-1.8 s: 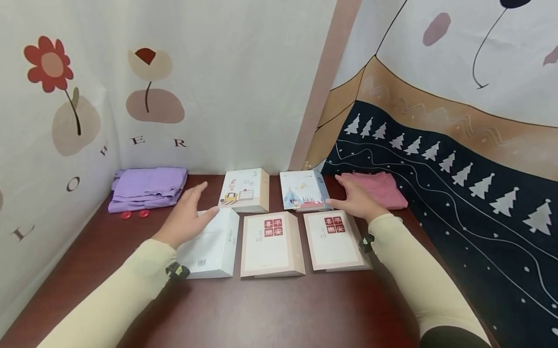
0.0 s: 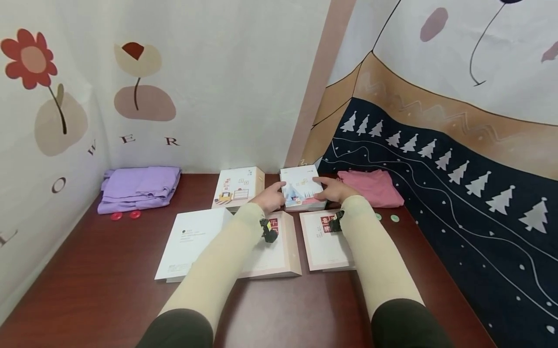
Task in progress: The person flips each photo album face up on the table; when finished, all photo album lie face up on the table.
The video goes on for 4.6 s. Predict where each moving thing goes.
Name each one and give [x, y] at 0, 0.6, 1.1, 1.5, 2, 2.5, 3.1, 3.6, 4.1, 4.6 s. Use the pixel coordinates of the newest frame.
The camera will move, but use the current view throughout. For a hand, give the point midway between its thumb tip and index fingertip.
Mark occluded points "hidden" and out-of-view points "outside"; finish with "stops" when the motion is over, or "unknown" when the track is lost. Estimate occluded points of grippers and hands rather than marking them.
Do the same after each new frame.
photo album with blue landscape cover: [302, 187] [304, 186] [306, 185] [305, 184] [300, 181] [295, 174] [300, 177] [301, 184] stops
left hand: [277, 190] [277, 190] [283, 188] [283, 185] [279, 178] [274, 171] [279, 187] [275, 187] [274, 189] [258, 181]
right hand: [306, 188] [311, 187] [313, 187] [311, 186] [300, 184] [286, 171] [305, 171] [317, 182] [310, 188] [291, 178]

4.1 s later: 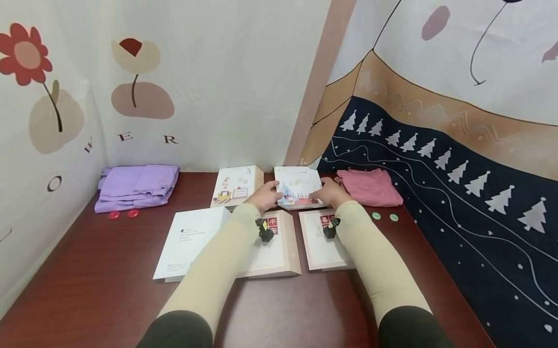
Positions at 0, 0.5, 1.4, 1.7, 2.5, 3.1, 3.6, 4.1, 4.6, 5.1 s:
photo album with yellow cartoon cover: [237, 187] [237, 187] [238, 187] [237, 187] [237, 186] [236, 182] [238, 175] [245, 180] [247, 183] [241, 185]
left hand: [273, 188] [257, 180] [209, 190] [209, 190] [210, 189] [213, 181] [211, 162] [229, 178] [219, 186] [213, 185]
right hand: [309, 187] [290, 177] [241, 188] [240, 191] [242, 193] [240, 188] [233, 179] [237, 174] [250, 184] [246, 186]

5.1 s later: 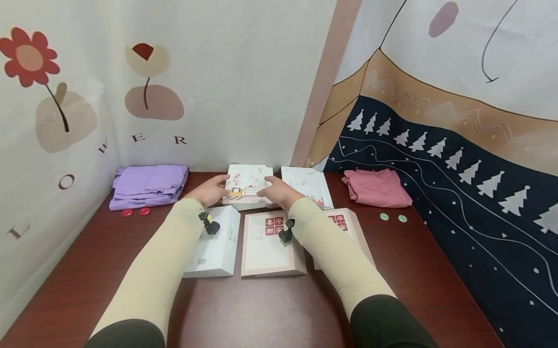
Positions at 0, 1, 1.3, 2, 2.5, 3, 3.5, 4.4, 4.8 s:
white photo album with black lettering: [213, 244] [213, 244] [213, 244] [204, 241] [200, 238] [200, 228] [213, 233] [205, 238] [201, 239]
left hand: [221, 184] [180, 202] [173, 216] [169, 237] [168, 231] [169, 212] [194, 227] [177, 243] [174, 240]
right hand: [253, 186] [236, 208] [226, 223] [210, 239] [212, 236] [206, 233] [210, 221] [211, 243] [208, 239]

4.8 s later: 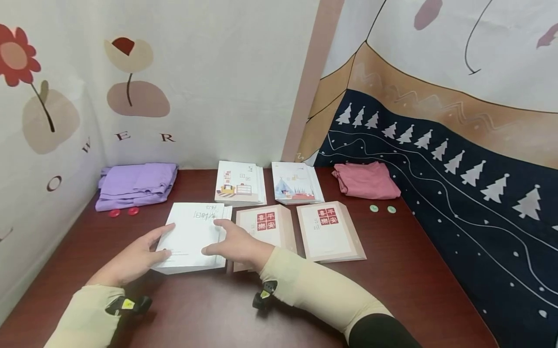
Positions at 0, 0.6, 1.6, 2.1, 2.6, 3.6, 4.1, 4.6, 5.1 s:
left hand: [164, 240] [167, 222] [235, 236] [237, 235] [237, 236] [246, 222] [236, 225] [233, 226] [232, 214]
right hand: [199, 237] [223, 220] [268, 229] [268, 231] [269, 234] [271, 211] [284, 219] [275, 223] [287, 212]

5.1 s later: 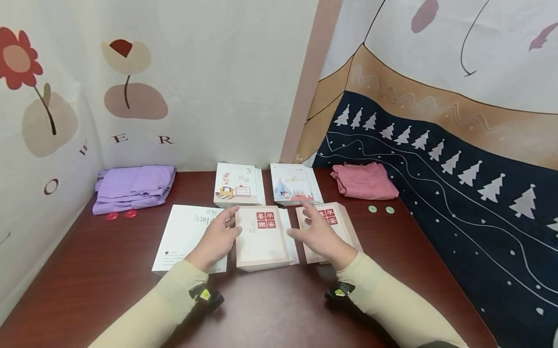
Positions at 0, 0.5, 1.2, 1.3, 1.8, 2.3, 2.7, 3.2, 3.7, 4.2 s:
left hand: [231, 216] [266, 221] [301, 231] [302, 230] [303, 230] [303, 231] [307, 227] [313, 213] [320, 224] [312, 228]
right hand: [286, 213] [325, 211] [332, 222] [332, 222] [330, 224] [330, 224] [326, 225] [326, 208] [330, 222] [340, 231]

